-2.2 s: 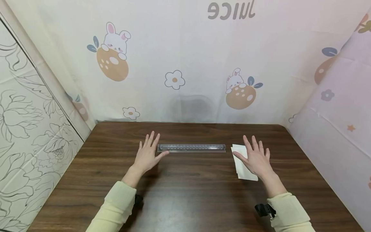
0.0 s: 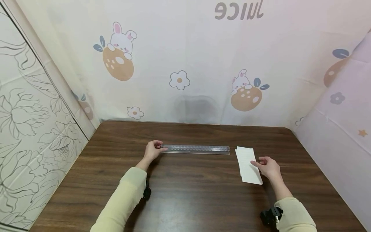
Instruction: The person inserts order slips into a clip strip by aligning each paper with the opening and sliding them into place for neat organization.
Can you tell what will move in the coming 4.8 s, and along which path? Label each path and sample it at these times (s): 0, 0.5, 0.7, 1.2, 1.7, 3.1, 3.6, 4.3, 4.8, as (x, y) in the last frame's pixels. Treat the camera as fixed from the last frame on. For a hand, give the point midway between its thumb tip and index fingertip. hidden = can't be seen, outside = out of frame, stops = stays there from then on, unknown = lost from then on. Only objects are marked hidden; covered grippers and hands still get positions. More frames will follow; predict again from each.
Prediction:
right hand: (263, 162) (262, 165) (262, 166) (261, 169) (262, 169) (266, 166) (264, 165) (261, 166) (259, 166)

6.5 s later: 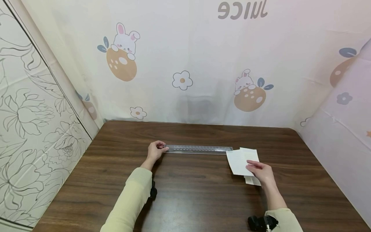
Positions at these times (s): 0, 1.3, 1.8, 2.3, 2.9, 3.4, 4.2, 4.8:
white paper order slip: (239, 162) (233, 163) (231, 163) (229, 163) (227, 162) (226, 162) (224, 163) (221, 163)
right hand: (253, 165) (248, 166) (246, 165) (244, 165) (242, 165) (241, 165) (238, 165) (236, 164)

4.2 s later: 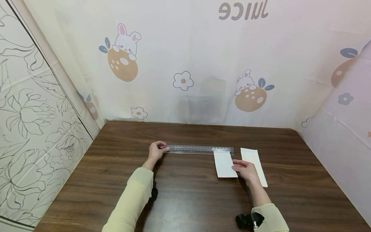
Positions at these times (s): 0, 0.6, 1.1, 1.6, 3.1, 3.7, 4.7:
white paper order slip: (224, 164) (222, 164) (219, 163) (217, 163) (211, 164) (208, 163) (203, 163)
right hand: (239, 165) (236, 165) (234, 164) (232, 164) (226, 164) (223, 164) (217, 163)

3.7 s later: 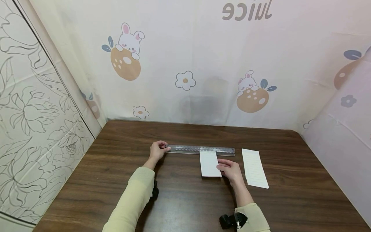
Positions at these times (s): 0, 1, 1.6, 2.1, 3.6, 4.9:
white paper order slip: (209, 163) (204, 162) (202, 162) (200, 162) (192, 162) (187, 161)
right hand: (224, 164) (219, 163) (216, 163) (214, 163) (206, 163) (200, 163)

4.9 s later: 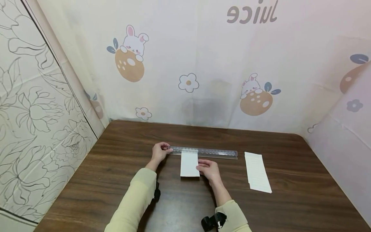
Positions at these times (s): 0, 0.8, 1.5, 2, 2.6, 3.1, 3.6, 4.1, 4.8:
white paper order slip: (190, 163) (187, 163) (185, 163) (183, 163) (181, 162) (180, 162) stops
right hand: (203, 165) (200, 165) (198, 165) (196, 165) (194, 165) (193, 164) stops

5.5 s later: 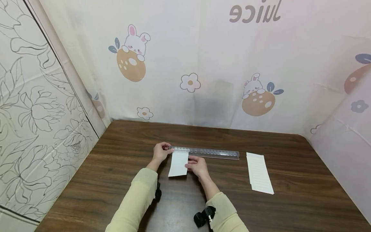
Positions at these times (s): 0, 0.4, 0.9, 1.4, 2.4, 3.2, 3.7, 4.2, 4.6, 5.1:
right hand: (192, 162) (192, 162) (191, 163) (191, 163) (190, 162) (195, 162) (209, 163) (225, 165) (241, 165) (257, 165)

